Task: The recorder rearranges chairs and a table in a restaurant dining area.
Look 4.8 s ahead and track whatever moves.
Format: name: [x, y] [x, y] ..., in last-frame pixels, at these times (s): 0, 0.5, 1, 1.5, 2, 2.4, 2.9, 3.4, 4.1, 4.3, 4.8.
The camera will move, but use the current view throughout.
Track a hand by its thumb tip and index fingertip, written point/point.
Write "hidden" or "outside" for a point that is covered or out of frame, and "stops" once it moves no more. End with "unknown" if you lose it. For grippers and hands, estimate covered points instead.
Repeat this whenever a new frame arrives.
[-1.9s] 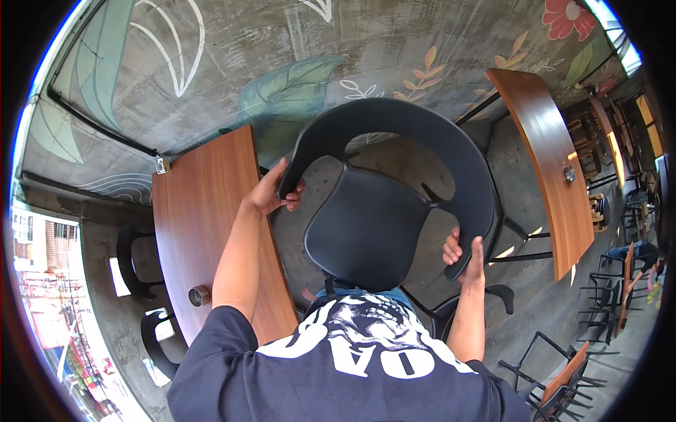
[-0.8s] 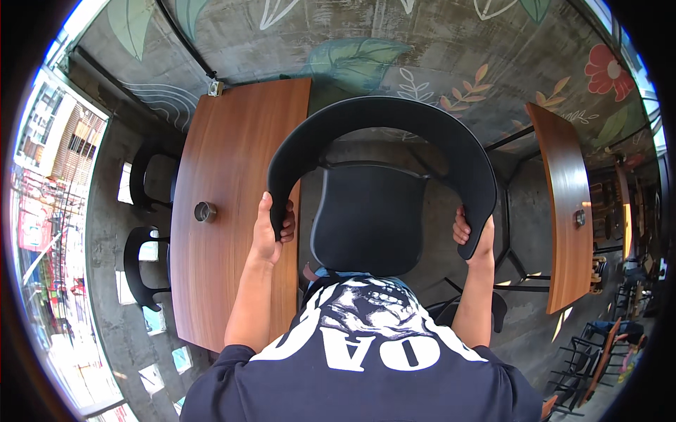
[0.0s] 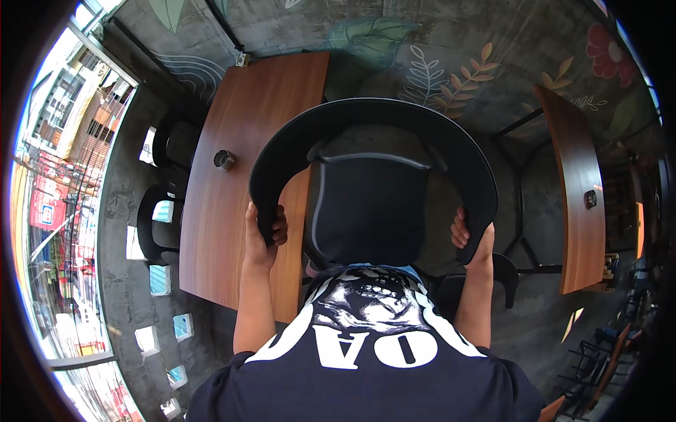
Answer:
black plastic armchair: [372, 183] [342, 241] [367, 287] [384, 335] [353, 384] [348, 411] outside outside outside outside outside
left hand: [251, 201]/[280, 215] [238, 243]/[268, 255] [250, 291]/[279, 294] [262, 345]/[290, 340] [252, 375]/[279, 372] [257, 396]/[284, 395] outside outside outside outside outside
right hand: [476, 207]/[464, 217] [465, 262]/[451, 270] [475, 290]/[463, 298] [479, 318]/[466, 324] [456, 368]/[445, 372] [450, 397]/[440, 400] [465, 413]/[453, 413] outside outside outside outside

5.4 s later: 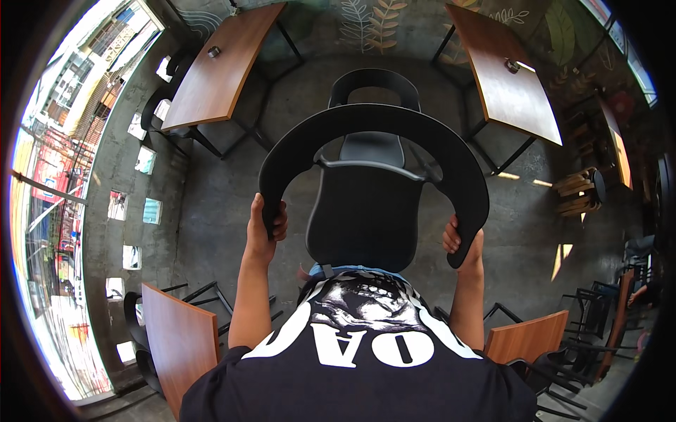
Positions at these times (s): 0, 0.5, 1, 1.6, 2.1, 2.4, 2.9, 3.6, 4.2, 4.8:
black plastic armchair: [369, 190] [366, 146] [366, 121] [373, 121] [370, 124] [369, 126] [367, 114] stops
left hand: [255, 194]/[281, 210] [277, 135]/[295, 156] [292, 100]/[304, 121] [326, 117]/[324, 121] [323, 125]/[320, 126] [326, 128]/[320, 127] [330, 128]/[323, 133] unknown
right hand: [465, 214]/[457, 224] [460, 161]/[450, 170] [448, 126]/[439, 133] [430, 110]/[420, 118] [416, 118]/[421, 120] [416, 119]/[422, 117] [375, 113]/[373, 104] [268, 196]/[245, 193] [216, 220]/[201, 219] [176, 170]/[170, 175]

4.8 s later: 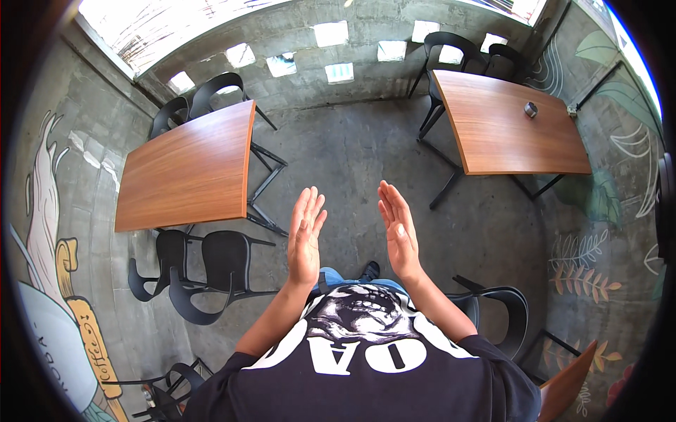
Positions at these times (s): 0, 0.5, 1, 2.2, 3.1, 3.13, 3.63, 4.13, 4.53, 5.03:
right hand: [398, 225]/[390, 185] [392, 152]/[387, 129] [361, 85]/[364, 77] unknown

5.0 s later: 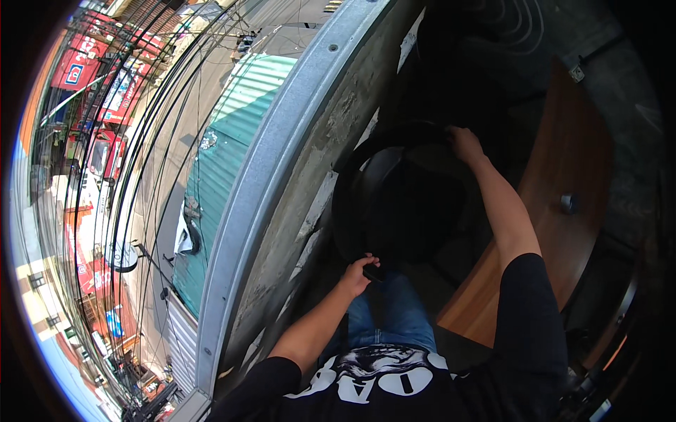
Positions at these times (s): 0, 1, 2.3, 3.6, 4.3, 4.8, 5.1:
black plastic armchair: [399, 195] [394, 261] [360, 375] outside outside outside outside
left hand: [371, 257]/[370, 254] [349, 321]/[353, 326] [329, 401]/[332, 404] outside outside outside outside
right hand: [451, 137]/[446, 129] [466, 201]/[462, 192] [417, 350]/[416, 342] outside outside outside outside

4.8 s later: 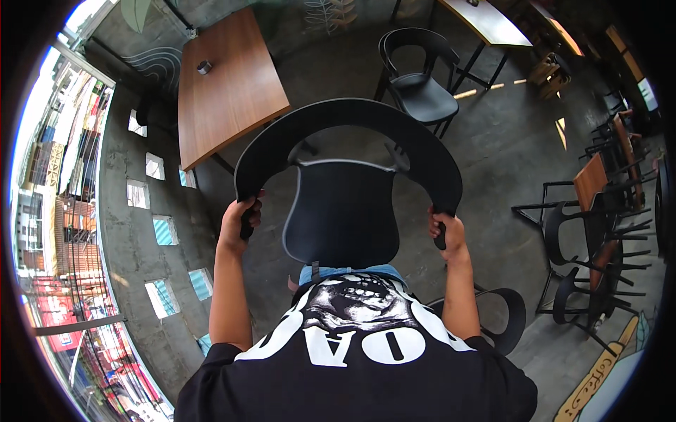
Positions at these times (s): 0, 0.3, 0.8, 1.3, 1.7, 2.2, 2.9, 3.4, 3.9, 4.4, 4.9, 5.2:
black plastic armchair: [343, 186] [364, 174] [369, 135] [393, 122] [431, 114] [467, 99] [465, 72] [460, 66] [462, 63] [450, 65] [435, 64] [429, 70]
left hand: [250, 200]/[261, 195] [266, 176]/[278, 174] [281, 132]/[292, 132] [307, 112]/[317, 114] [346, 103]/[353, 107] [391, 93]/[393, 99] [405, 77]/[407, 83] [408, 68]/[410, 75] [422, 67]/[421, 72] [409, 75]/[406, 76] [396, 71]/[393, 72] [392, 69]/[392, 72]
right hand: [434, 215]/[430, 211] [452, 212]/[447, 209] [457, 188]/[452, 184] unknown

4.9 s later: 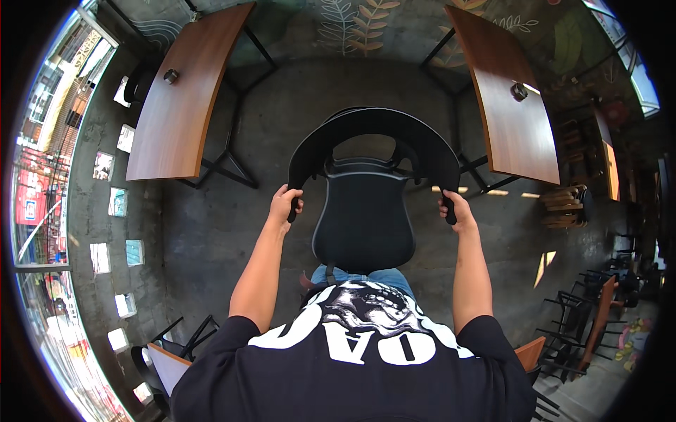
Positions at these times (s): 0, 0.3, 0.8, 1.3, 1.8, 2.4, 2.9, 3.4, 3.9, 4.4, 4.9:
black plastic armchair: [365, 194] [364, 190] [363, 182] [362, 178] [366, 181] [364, 183] [362, 190] [361, 192] [364, 185] [362, 180] [365, 185]
left hand: [300, 190]/[296, 190] [306, 178]/[306, 181] [308, 175]/[304, 178] [308, 174]/[300, 179] [307, 186]/[300, 187] [307, 188]/[298, 187] [303, 204]/[298, 202] [297, 205]/[293, 204] [302, 193]/[299, 190] [304, 185]/[299, 183] [304, 194]/[300, 196]
right hand: [446, 191]/[446, 195] [439, 185]/[437, 187] [428, 180]/[431, 185] [425, 178]/[430, 180] [428, 178]/[433, 177] [425, 189]/[432, 185] [427, 202]/[426, 199] [424, 204]/[424, 202] [428, 195]/[426, 195] [425, 192]/[425, 189] [426, 192]/[427, 189]

